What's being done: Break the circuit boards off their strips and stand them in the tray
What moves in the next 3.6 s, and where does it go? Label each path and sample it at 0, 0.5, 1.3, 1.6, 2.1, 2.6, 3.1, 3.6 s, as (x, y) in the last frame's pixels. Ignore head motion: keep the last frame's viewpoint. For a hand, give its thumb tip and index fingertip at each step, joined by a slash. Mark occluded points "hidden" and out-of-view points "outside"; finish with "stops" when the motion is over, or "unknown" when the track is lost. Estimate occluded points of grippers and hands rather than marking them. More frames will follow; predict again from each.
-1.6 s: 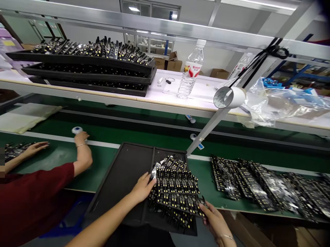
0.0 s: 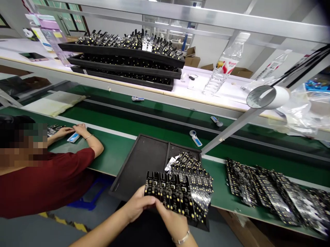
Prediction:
black circuit board strip: (173, 194) (167, 193) (157, 179) (154, 172) (156, 147) (160, 144) (161, 145) (158, 146)
black circuit board strip: (199, 185) (199, 185) (199, 185) (199, 185) (199, 185) (199, 185) (199, 185) (186, 179)
left hand: (156, 201)/(159, 189) (157, 196)/(159, 187) (155, 184)/(155, 177) (154, 179)/(152, 171) (156, 152)/(153, 148) (162, 146)/(158, 144) (157, 140)/(154, 145) (156, 149)/(154, 148)
right hand: (163, 207)/(157, 200) (163, 203)/(157, 198) (158, 190)/(158, 197) (159, 181)/(156, 193) unknown

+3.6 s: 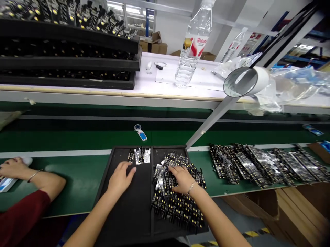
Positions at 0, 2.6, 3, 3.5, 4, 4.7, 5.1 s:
black circuit board strip: (176, 182) (149, 208) (149, 213) (137, 215) (138, 211) (129, 200) (121, 181)
left hand: (133, 168)/(132, 164) (136, 223)/(134, 214) (126, 239)/(132, 212) (135, 231)/(133, 216) (121, 227)/(124, 204) (122, 214)/(125, 200) (118, 190)/(119, 182)

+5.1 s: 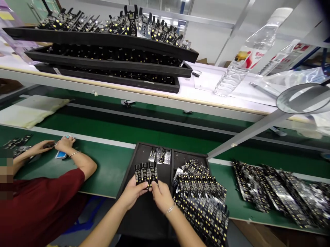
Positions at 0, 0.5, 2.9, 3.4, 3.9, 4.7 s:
black circuit board strip: (146, 174) (151, 150) (151, 162) stops
black circuit board strip: (202, 216) (202, 216) (172, 217) (171, 219) (168, 214) (163, 202)
right hand: (154, 181)/(151, 190) (154, 154)/(153, 163) unknown

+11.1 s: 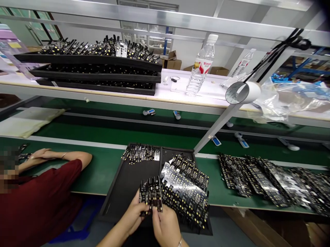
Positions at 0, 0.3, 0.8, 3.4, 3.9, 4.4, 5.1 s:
black circuit board strip: (151, 194) (148, 195) (145, 169) (150, 161) stops
black circuit board strip: (185, 188) (185, 188) (185, 188) (164, 195) (162, 197) (157, 193) (147, 185)
left hand: (149, 203)/(149, 186) (147, 199)/(143, 181) (146, 174)/(137, 162) (148, 218)/(151, 190) (148, 210)/(148, 184) (147, 202)/(144, 179) (143, 196)/(140, 176)
right hand: (156, 211)/(153, 219) (154, 203)/(156, 216) (155, 174)/(154, 180) unknown

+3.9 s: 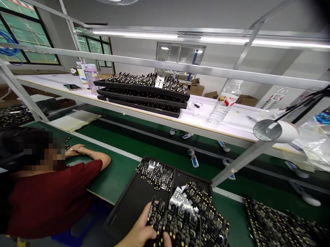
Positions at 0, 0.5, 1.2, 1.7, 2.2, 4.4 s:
black circuit board strip: (173, 225) (168, 217) (158, 204) (146, 191) (146, 174) (151, 177)
black circuit board strip: hidden (202, 231) (202, 231) (202, 231) (202, 231) (177, 234)
left hand: (158, 234)/(160, 204) (158, 223)/(157, 196) (153, 216)/(152, 192) (147, 201)/(144, 182) (149, 172)/(143, 167) (166, 235)/(163, 222)

